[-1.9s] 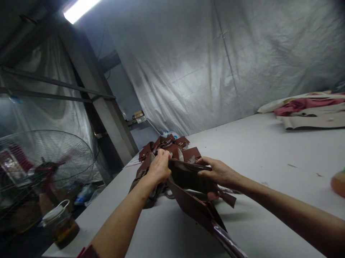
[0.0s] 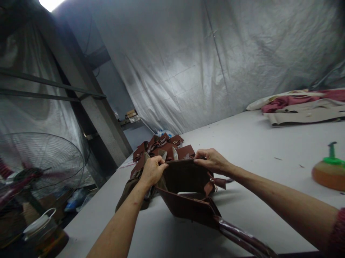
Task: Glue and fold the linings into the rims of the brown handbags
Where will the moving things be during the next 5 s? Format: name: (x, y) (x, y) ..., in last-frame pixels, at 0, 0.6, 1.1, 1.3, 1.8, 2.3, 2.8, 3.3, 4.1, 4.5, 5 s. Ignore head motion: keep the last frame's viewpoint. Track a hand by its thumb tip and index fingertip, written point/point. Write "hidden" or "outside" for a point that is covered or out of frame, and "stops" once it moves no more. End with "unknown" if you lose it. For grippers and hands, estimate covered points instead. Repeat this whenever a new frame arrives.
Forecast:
brown handbag with olive lining: (188, 193) (189, 195) (189, 196) (191, 194) (191, 195) (191, 194) (193, 194) (206, 195) (208, 198) (208, 201) (208, 202)
left hand: (166, 165)/(164, 167) (165, 164)/(164, 168) (166, 165)/(164, 168) (166, 164)/(164, 168) (166, 164)/(164, 168) (166, 164)/(164, 167) (168, 164)/(167, 168) (181, 174)/(175, 161) (174, 170)/(175, 167) stops
right hand: (197, 161)/(197, 163) (185, 160)/(187, 164) (173, 161)/(177, 165) (182, 144)/(183, 153) (197, 159)/(201, 164) (195, 160)/(194, 162) (188, 156)/(192, 164) (188, 164)/(182, 163) (188, 162)/(183, 161) (180, 163)/(178, 165) (181, 161)/(177, 163)

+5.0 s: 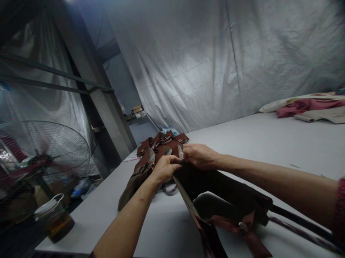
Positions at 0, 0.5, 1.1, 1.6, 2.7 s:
right hand: (189, 159)/(185, 161) (190, 160)/(187, 163) (187, 159)/(189, 164) (190, 160)/(188, 164) (194, 161)/(193, 162)

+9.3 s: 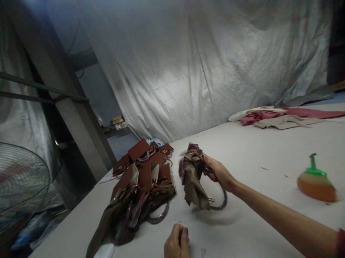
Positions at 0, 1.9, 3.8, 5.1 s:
brown handbag with olive lining: (195, 176) (258, 236) (191, 229) (190, 235)
left hand: (185, 227)/(187, 236) (205, 223)/(209, 211) (160, 213)/(160, 199) (157, 208)/(160, 213)
right hand: (205, 156)/(198, 160) (316, 257)/(298, 245) (170, 210)/(169, 204) (172, 197)/(173, 199)

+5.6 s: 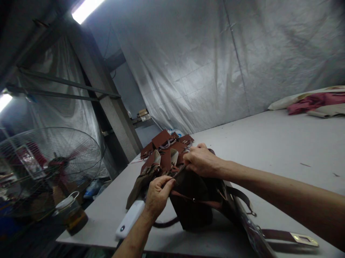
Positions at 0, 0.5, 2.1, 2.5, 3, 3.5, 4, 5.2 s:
left hand: (174, 180)/(176, 185) (174, 180)/(176, 185) (183, 178)/(186, 177) (183, 177)/(184, 177) (189, 168)/(187, 168) (188, 170)/(188, 171) (186, 170)/(186, 170) (191, 165)/(192, 162)
right hand: (189, 166)/(189, 167) (190, 165)/(185, 168) (192, 160)/(196, 163) (193, 162)/(195, 162) (193, 161)/(194, 162) (199, 158)/(198, 160) (199, 159)/(197, 160) (200, 156)/(199, 158)

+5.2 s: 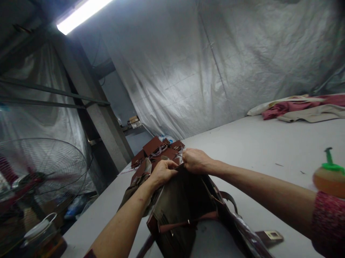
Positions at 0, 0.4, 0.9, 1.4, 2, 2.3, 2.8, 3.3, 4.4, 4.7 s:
brown handbag with olive lining: (189, 206) (193, 208) (191, 203) (191, 204) (189, 204) (188, 204) (188, 204) (188, 206) (212, 207) (216, 207)
left hand: (178, 174)/(180, 170) (178, 168)/(175, 171) (157, 186)/(155, 179) (170, 175)/(170, 169) (170, 178)/(168, 179) (169, 175)/(167, 178) (169, 175)/(167, 179) (168, 174)/(167, 177) (171, 187)/(170, 169) (173, 183)/(174, 180)
right hand: (187, 164)/(186, 166) (183, 166)/(184, 163) (205, 172)/(204, 168) (208, 169)/(210, 168) (207, 171)/(210, 166) (207, 168)/(208, 164) (204, 168)/(202, 169) (193, 169)/(193, 172) (195, 172)/(194, 175) (199, 171)/(200, 175)

